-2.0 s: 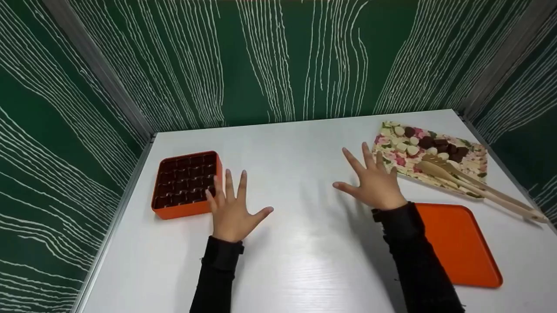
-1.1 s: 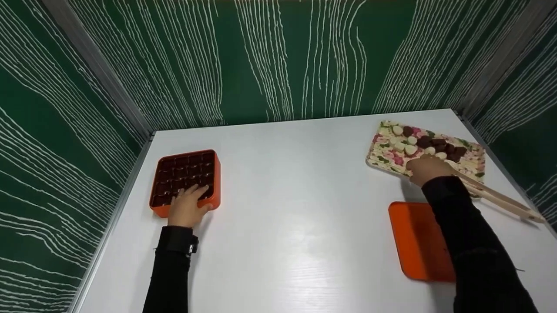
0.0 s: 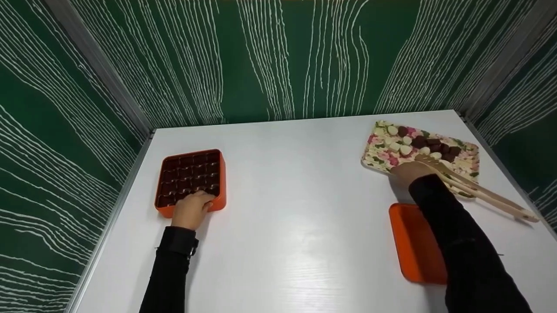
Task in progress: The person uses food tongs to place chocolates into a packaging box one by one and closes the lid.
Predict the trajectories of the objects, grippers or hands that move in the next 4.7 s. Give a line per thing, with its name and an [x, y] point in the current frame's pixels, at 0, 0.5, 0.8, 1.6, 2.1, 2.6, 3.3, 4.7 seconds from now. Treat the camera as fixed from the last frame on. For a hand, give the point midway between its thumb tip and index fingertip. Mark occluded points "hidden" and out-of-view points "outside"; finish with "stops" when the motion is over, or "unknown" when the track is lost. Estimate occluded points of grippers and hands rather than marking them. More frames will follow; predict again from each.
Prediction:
orange chocolate box with compartments: [191, 182] [204, 187] [216, 190] [249, 201] [275, 213] [290, 222] [306, 226] [311, 228]
floral tray of chocolates: [420, 157] [388, 153] [372, 151] [349, 150] [337, 149] [328, 150] [320, 152] [319, 153]
left hand: [225, 200] [240, 206] [253, 210] [286, 224] [312, 241] [331, 257] [348, 263] [310, 217]
right hand: [406, 175] [381, 173] [369, 174] [348, 174] [338, 174] [329, 175] [322, 179] [372, 150]

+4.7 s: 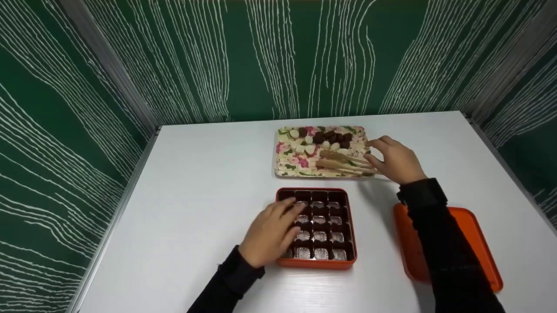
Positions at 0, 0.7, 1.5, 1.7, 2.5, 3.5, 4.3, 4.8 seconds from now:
wooden food tongs: [369, 167] [368, 166] [376, 157] [383, 158] [387, 167] [359, 172] [340, 189] [339, 188]
white chocolate piece: [343, 151] [343, 151] [343, 151] [343, 151] [340, 152] [302, 168] [288, 193] [287, 195]
left hand: [314, 215] [293, 202] [289, 201] stops
right hand: [376, 150] [374, 163] [384, 153] [387, 154] [385, 163] [353, 172] [334, 189] [333, 189]

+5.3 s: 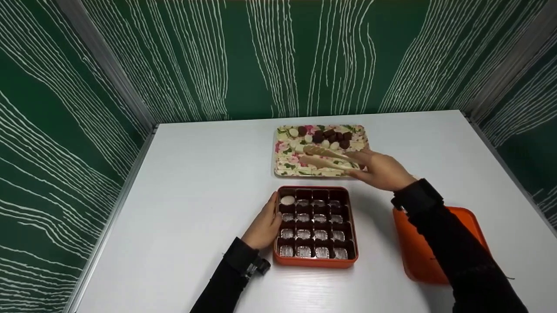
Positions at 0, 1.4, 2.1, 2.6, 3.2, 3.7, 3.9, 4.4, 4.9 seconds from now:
wooden food tongs: [357, 168] [356, 163] [365, 187] [360, 196] [358, 181] [344, 159] [340, 158] [339, 158] [347, 157]
white chocolate piece: hidden [313, 145] [307, 183] [303, 197] [302, 202] stops
right hand: [356, 163] [356, 155] [359, 185] [354, 196] [352, 179] [346, 155] [343, 153] [340, 155] [346, 153]

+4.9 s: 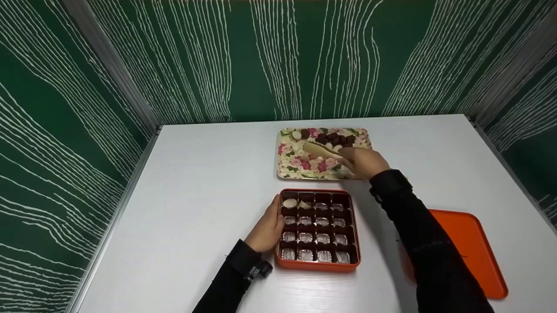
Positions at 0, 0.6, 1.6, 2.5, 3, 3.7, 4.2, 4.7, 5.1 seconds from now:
wooden food tongs: [350, 161] [373, 187] [384, 200] [368, 161] [364, 160] [363, 161] [367, 161] [399, 183] [407, 207]
white chocolate piece: [307, 146] [312, 180] [321, 205] stops
white chocolate piece: [328, 145] [328, 145] [328, 145] [328, 145] [328, 145] [326, 147] [324, 145] [335, 170] [336, 200]
right hand: [349, 157] [365, 184] [374, 196] [368, 155] [365, 152] [361, 155] [365, 154] [388, 179] [393, 204]

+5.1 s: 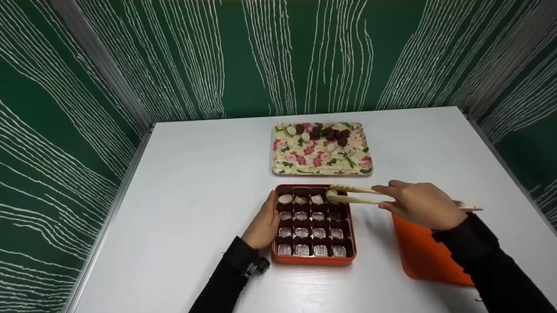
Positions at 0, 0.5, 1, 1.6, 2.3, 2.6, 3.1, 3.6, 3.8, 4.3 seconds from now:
wooden food tongs: [401, 200] [400, 199] [393, 174] [377, 166] [365, 162] stops
right hand: [388, 197] [386, 197] [388, 169] [376, 157] [367, 155] stops

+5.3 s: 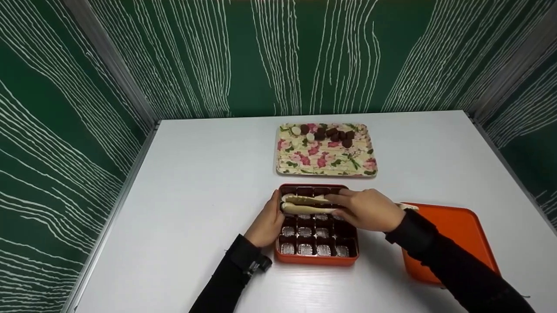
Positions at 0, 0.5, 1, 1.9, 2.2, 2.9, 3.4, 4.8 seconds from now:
wooden food tongs: [348, 206] [348, 198] [345, 162] [325, 155] [327, 155] [340, 152] [367, 179] [368, 176]
white chocolate piece: [285, 135] [285, 135] [285, 135] [285, 135] [285, 135] [297, 138] [308, 167] [305, 214]
right hand: [340, 205] [342, 196] [347, 155] [329, 150] [330, 150] [341, 147] [361, 174] [365, 172]

